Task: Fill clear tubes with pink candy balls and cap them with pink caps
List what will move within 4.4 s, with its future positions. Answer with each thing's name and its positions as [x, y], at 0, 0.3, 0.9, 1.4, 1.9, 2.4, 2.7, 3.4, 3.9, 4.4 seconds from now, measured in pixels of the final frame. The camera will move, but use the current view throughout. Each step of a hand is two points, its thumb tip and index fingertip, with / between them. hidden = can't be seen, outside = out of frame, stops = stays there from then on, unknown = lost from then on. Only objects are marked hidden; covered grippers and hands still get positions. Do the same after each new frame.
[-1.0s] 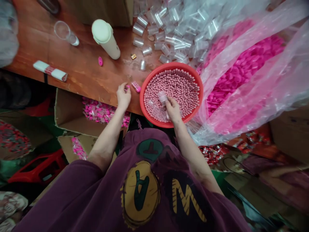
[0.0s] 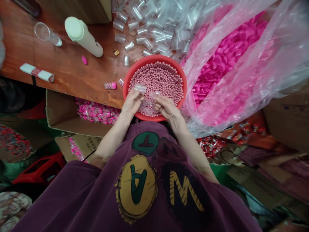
clear plastic tube: [140, 89] [142, 87] [151, 87] [158, 88] [160, 93] [158, 93] [159, 92] [156, 98] [154, 99] [157, 99]
pink cap: hidden hidden hidden hidden hidden [169, 91] [171, 94] [167, 94] [168, 97] [167, 94]
left hand: [142, 89]/[142, 85] [143, 84]/[142, 81] [153, 86]/[156, 87] [163, 91]/[164, 85] [164, 95]/[167, 85] [168, 99]/[165, 94] [165, 99]/[163, 93] [160, 101]/[162, 97] [154, 95]/[155, 94] [158, 94]/[162, 94]
right hand: [154, 100]/[153, 97] [151, 109]/[151, 104] [169, 101]/[165, 98] [199, 84]/[195, 86] unknown

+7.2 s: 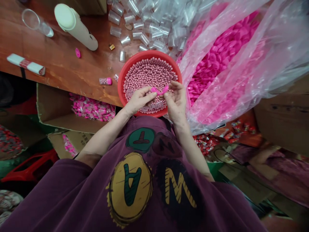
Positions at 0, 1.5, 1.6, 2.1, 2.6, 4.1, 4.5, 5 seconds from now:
clear plastic tube: [152, 95] [106, 83] [102, 71] [97, 52] stops
pink cap: [158, 91] [106, 79] [107, 70] [100, 46] stops
clear plastic tube: hidden hidden hidden [149, 88] hidden [150, 92] [149, 94] [149, 95]
pink cap: hidden hidden hidden hidden [196, 90] [155, 87] [153, 88] [153, 90]
left hand: [161, 91]/[156, 96] [109, 83]/[103, 78] [114, 83]/[108, 76] [151, 90]/[151, 86] [150, 88]/[154, 88] [148, 87]/[150, 86] [148, 89]/[150, 88] [148, 90]/[150, 89]
right hand: [162, 92]/[162, 84] [149, 94]/[147, 86] [149, 93]/[146, 86] [147, 92]/[148, 88] [197, 89]/[195, 85] [157, 91]/[152, 83] [155, 90]/[150, 86] [157, 93]/[152, 89]

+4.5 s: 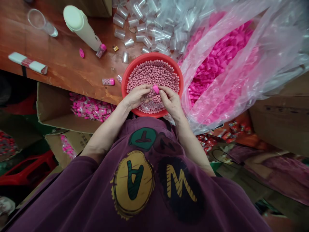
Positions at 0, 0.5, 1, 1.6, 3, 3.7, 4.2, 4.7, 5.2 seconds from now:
clear plastic tube: [152, 95] [152, 95] [154, 95] [154, 95] [154, 99] hidden hidden hidden [109, 85]
pink cap: [156, 89] [155, 90] [157, 90] [161, 94] [156, 95] [149, 95] [131, 92] [112, 83] [110, 80]
left hand: [151, 90]/[153, 89] [151, 91]/[153, 89] [157, 92]/[156, 90] [160, 91]/[158, 91] [159, 96]/[157, 95] [153, 95]/[152, 97] [133, 91]/[132, 91] [115, 83]/[115, 84] [112, 78]/[108, 76]
right hand: [159, 90]/[154, 87] [160, 94]/[155, 89] [159, 92]/[155, 89] [162, 94]/[161, 84] [158, 93]/[156, 94] [144, 105]/[147, 97] [129, 101]/[129, 91] [116, 97]/[116, 83] [140, 92]/[139, 90]

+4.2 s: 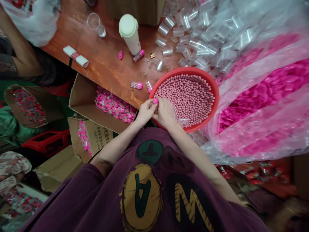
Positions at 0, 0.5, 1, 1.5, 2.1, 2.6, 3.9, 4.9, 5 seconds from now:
clear plastic tube: hidden hidden [136, 89] [127, 88] stops
pink cap: [155, 101] [139, 88] [137, 84] [127, 82] stops
clear plastic tube: hidden hidden hidden [162, 100] hidden hidden [186, 106] [189, 108] [189, 109]
pink cap: hidden hidden hidden hidden hidden hidden [194, 102] [195, 105] [198, 108]
left hand: [159, 100]/[157, 100] [143, 89]/[142, 90] [141, 83]/[137, 79] unknown
right hand: [151, 109]/[154, 99] [140, 103]/[143, 89] [165, 103]/[163, 100] [159, 103]/[160, 97] [190, 114]/[188, 108] [221, 109]/[216, 105] [194, 103]/[191, 98] [195, 113]/[191, 101] [198, 110]/[202, 96]

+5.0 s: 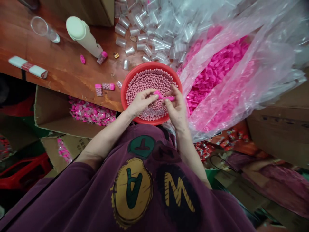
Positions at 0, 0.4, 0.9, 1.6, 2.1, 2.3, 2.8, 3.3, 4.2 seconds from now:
clear plastic tube: [154, 99] [156, 99] [155, 103] [153, 103] [153, 105] [151, 103] [127, 91] [99, 79] [99, 79]
pink cap: [162, 96] [159, 94] [157, 97] [155, 96] [154, 98] [152, 97] [130, 88] [101, 73] [101, 73]
clear plastic tube: hidden hidden hidden hidden hidden hidden hidden [151, 98] [145, 88]
left hand: [161, 95]/[160, 93] [162, 96]/[161, 94] [162, 99]/[161, 98] [158, 97]/[157, 98] [158, 99]/[157, 100] [152, 96]/[151, 95] [127, 90]/[127, 85] [129, 91]/[128, 85] [150, 92]/[147, 88]
right hand: [164, 98]/[165, 85] [153, 104]/[157, 88] [150, 106]/[154, 93] [147, 105]/[154, 94] [148, 108]/[153, 96] [145, 109]/[154, 95] [144, 105]/[144, 99] [145, 100]/[147, 91] [165, 96]/[163, 98]

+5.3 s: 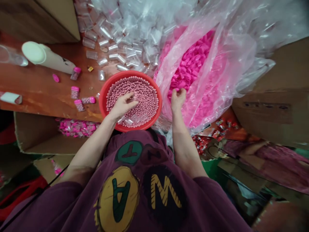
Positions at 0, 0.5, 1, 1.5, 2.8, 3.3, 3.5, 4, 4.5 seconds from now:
clear plastic tube: hidden [136, 104] [134, 107] [132, 106] [140, 114] [141, 113] [141, 113] [101, 109] [82, 111]
pink cap: [178, 92] [181, 97] [142, 102] [137, 107] [141, 110] [141, 108] [141, 108] [102, 105] [84, 106]
right hand: [175, 89]/[176, 88] [176, 95]/[178, 90] [145, 102]/[149, 95] [138, 112]/[138, 108] [144, 115]/[140, 110] [136, 120]/[138, 107] [135, 118]/[137, 107] [128, 116]/[129, 104] [125, 108]/[128, 103]

